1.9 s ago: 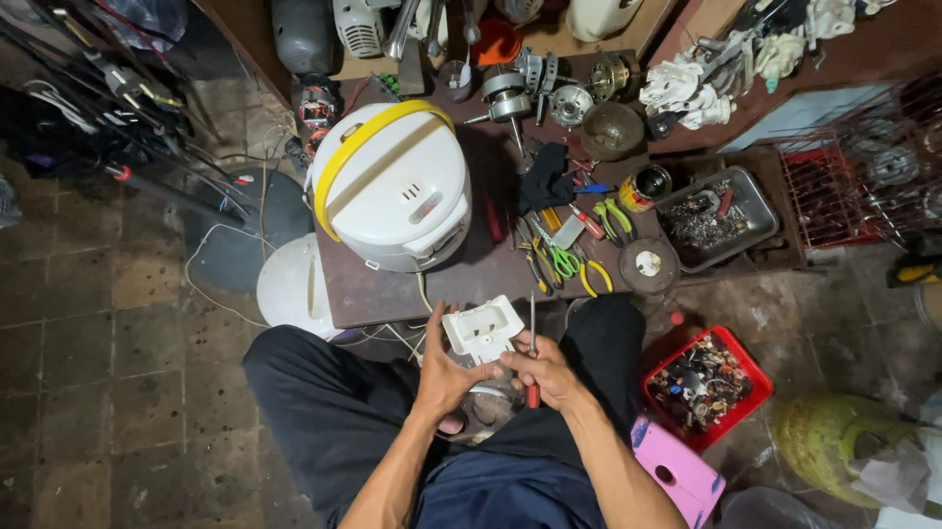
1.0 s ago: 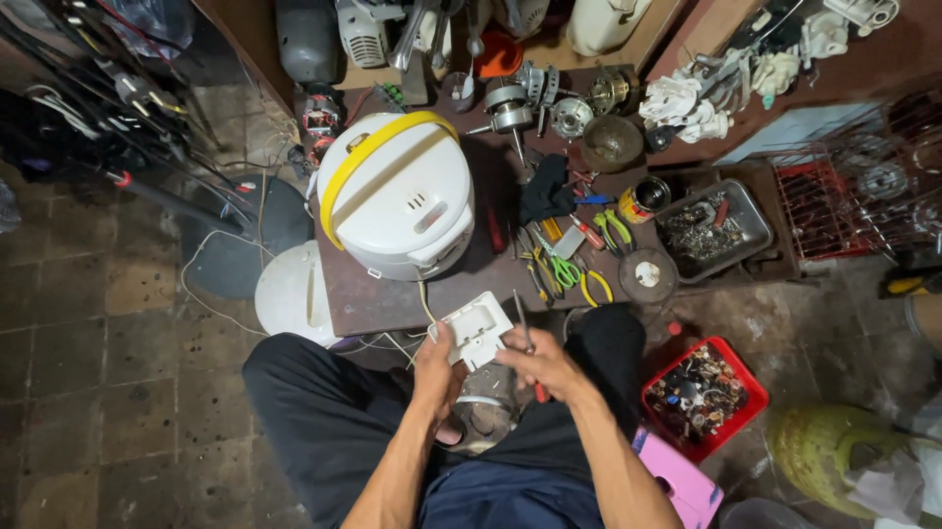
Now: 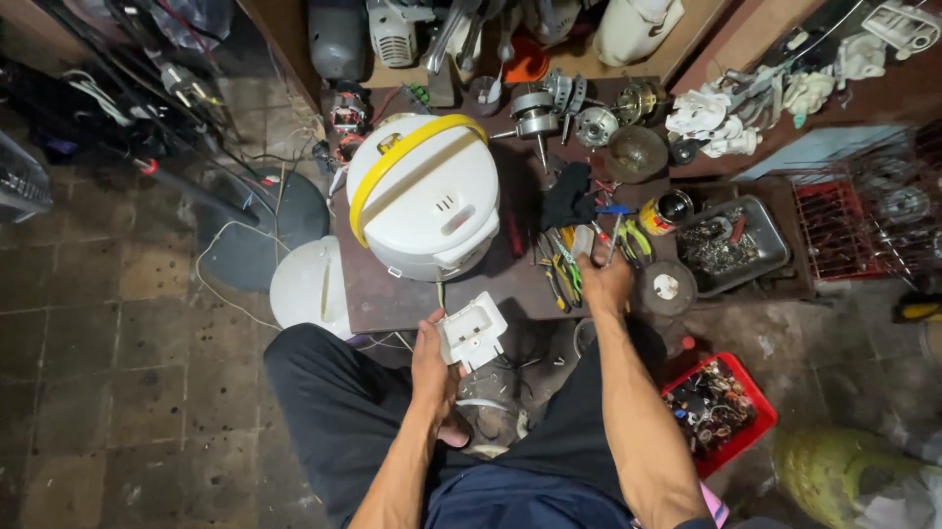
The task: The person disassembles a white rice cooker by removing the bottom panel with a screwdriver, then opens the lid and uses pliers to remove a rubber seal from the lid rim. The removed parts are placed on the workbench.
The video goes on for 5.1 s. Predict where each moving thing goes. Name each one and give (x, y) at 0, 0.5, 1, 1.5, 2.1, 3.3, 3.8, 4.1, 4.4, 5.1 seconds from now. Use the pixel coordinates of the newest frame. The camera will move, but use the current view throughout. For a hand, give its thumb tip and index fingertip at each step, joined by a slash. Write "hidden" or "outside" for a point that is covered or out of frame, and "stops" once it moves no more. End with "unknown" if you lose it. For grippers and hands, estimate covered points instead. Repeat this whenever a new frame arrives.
white rectangular plastic panel: (471, 331) (464, 332) (460, 330) (516, 329) (490, 335) (482, 345) (469, 350) (449, 348) (392, 328) (186, 328)
long red-handled screwdriver: (612, 247) (609, 277) (592, 310) (589, 393) outside (625, 524) (637, 514) (646, 492) (729, 416) (360, 328)
small grey-white plastic cover: (583, 241) (583, 241) (564, 276) (578, 346) (684, 528) hidden hidden hidden (694, 391) (319, 298)
left hand: (420, 321)/(441, 312) (415, 324)/(433, 314) (410, 325)/(428, 315) (461, 314)/(485, 308) (438, 324)/(463, 317) (434, 329)/(457, 327) (416, 337)/(440, 334) (396, 342)/(421, 336) (343, 336)/(354, 323) (147, 366)/(152, 349)
right hand: (583, 255)/(596, 250) (587, 250)/(591, 248) (569, 286)/(572, 285) (569, 359)/(573, 356) (686, 524)/(688, 526) (650, 509)/(639, 498) outside/(635, 514) (639, 510)/(634, 468) (686, 407)/(693, 403) (336, 312)/(343, 316)

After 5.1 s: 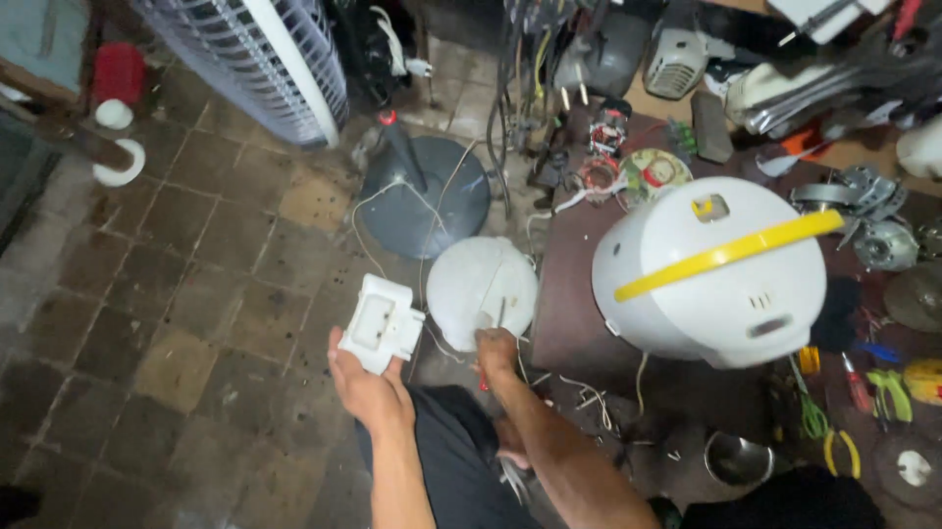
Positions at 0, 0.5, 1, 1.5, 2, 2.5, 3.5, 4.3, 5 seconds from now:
white rectangular plastic panel: (383, 323) (421, 305) (478, 299) (484, 298) (484, 292) (482, 303) stops
long red-handled screwdriver: (490, 356) (495, 398) (542, 462) (558, 455) (570, 451) (678, 476) (826, 377) (639, 439) (751, 428)
left hand: (335, 348)/(336, 325) (381, 322)/(393, 312) (447, 293)/(454, 294) (464, 303)/(462, 319) (460, 301)/(454, 333) (452, 302)/(452, 330) (496, 361)/(495, 364) (581, 384)/(587, 390) (556, 331)/(539, 323)
right hand: (474, 330)/(477, 335) (489, 390)/(486, 380) (534, 462)/(532, 462) (549, 465)/(547, 459) (556, 461)/(554, 459) (614, 471)/(627, 487) (779, 380)/(789, 387) (590, 416)/(605, 428) (693, 411)/(698, 389)

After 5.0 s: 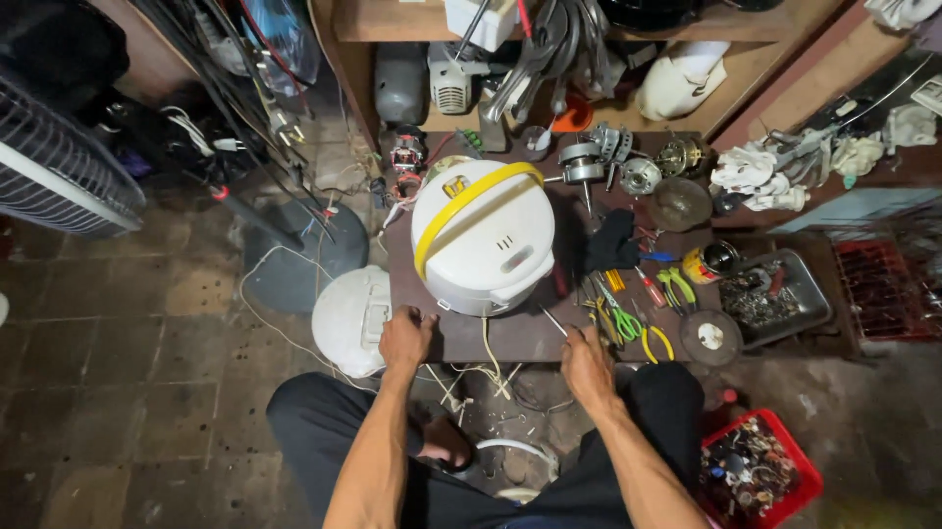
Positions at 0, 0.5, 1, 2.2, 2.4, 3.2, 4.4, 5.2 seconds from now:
white rice cooker with yellow handle: (483, 237) (483, 237) (492, 248) (505, 270) (503, 267) (496, 260) (497, 265) (503, 265)
long red-handled screwdriver: (565, 332) (574, 316) (580, 320) (596, 333) stops
left hand: (432, 317)/(419, 316) (511, 206)/(479, 177) (545, 169)/(513, 200) (515, 268)/(492, 267) (459, 258)/(489, 274) (435, 243)/(450, 214) (500, 204)/(475, 184) (468, 197)/(427, 159)
right hand: (566, 346)/(568, 326) (572, 338)/(579, 319) (586, 344)/(585, 327) (535, 330)/(529, 329) (520, 339)/(524, 325) (569, 313)/(578, 303) (564, 263)/(570, 226) (642, 291)/(644, 281)

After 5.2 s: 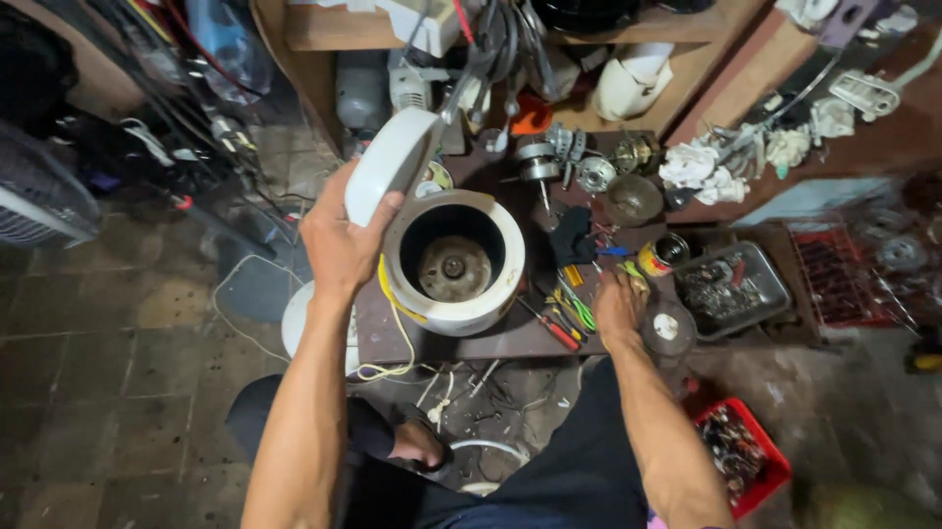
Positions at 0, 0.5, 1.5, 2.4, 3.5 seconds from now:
white rice cooker with yellow handle: (450, 262) (445, 263) (413, 263) stops
short red-handled screwdriver: (601, 272) (612, 283) (445, 254) (352, 110) (418, 157)
left hand: (403, 195)/(362, 160) (388, 187)/(363, 157) (297, 142)/(301, 131) (311, 118)/(319, 112) (311, 122)/(317, 117)
right hand: (602, 286)/(604, 276) (606, 297)/(613, 298) (445, 241)/(451, 240) (325, 114)/(370, 105) (410, 164)/(414, 159)

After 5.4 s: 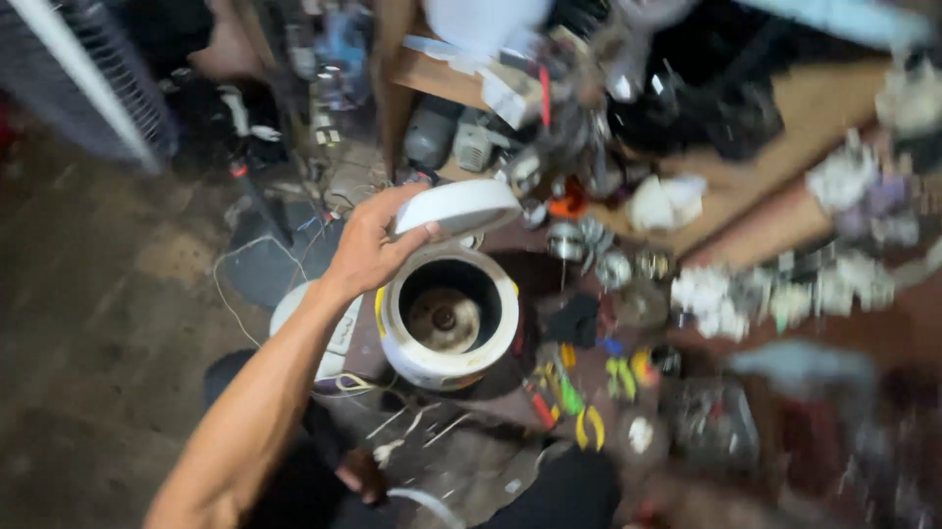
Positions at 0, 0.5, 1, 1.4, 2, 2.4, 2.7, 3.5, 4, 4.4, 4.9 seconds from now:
white rice cooker with yellow handle: (446, 313) (454, 308) (445, 312) (441, 307) (439, 282) (438, 276) (441, 279) (442, 281) (447, 284) (448, 289) (449, 295)
left hand: (436, 225)/(429, 188) (436, 226)/(429, 189) (431, 226)/(425, 188) (421, 188)/(417, 160) (416, 136)/(419, 124) (422, 136)/(426, 125) (424, 140)/(427, 128) (429, 153)/(424, 141) (442, 163)/(432, 146) (438, 177)/(426, 155) (473, 203)/(449, 171)

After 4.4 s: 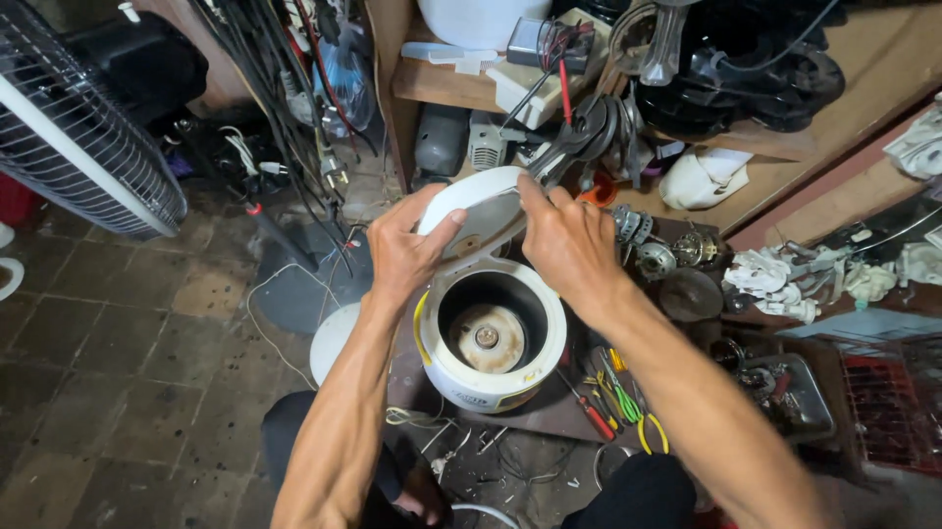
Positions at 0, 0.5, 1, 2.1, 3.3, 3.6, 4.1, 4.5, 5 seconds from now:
left hand: (465, 212)/(448, 189) (507, 241)/(475, 205) (502, 237)/(486, 204) (513, 248)/(494, 212) (509, 262)/(502, 209) (512, 259)/(501, 209) (504, 257)/(495, 208) stops
right hand: (528, 211)/(519, 184) (531, 238)/(523, 224) (532, 243)/(534, 239) (546, 228)/(561, 230) (577, 229)/(573, 225) (576, 226)/(573, 226) (577, 212)/(575, 221) (575, 224)/(574, 229) (573, 225)/(570, 228)

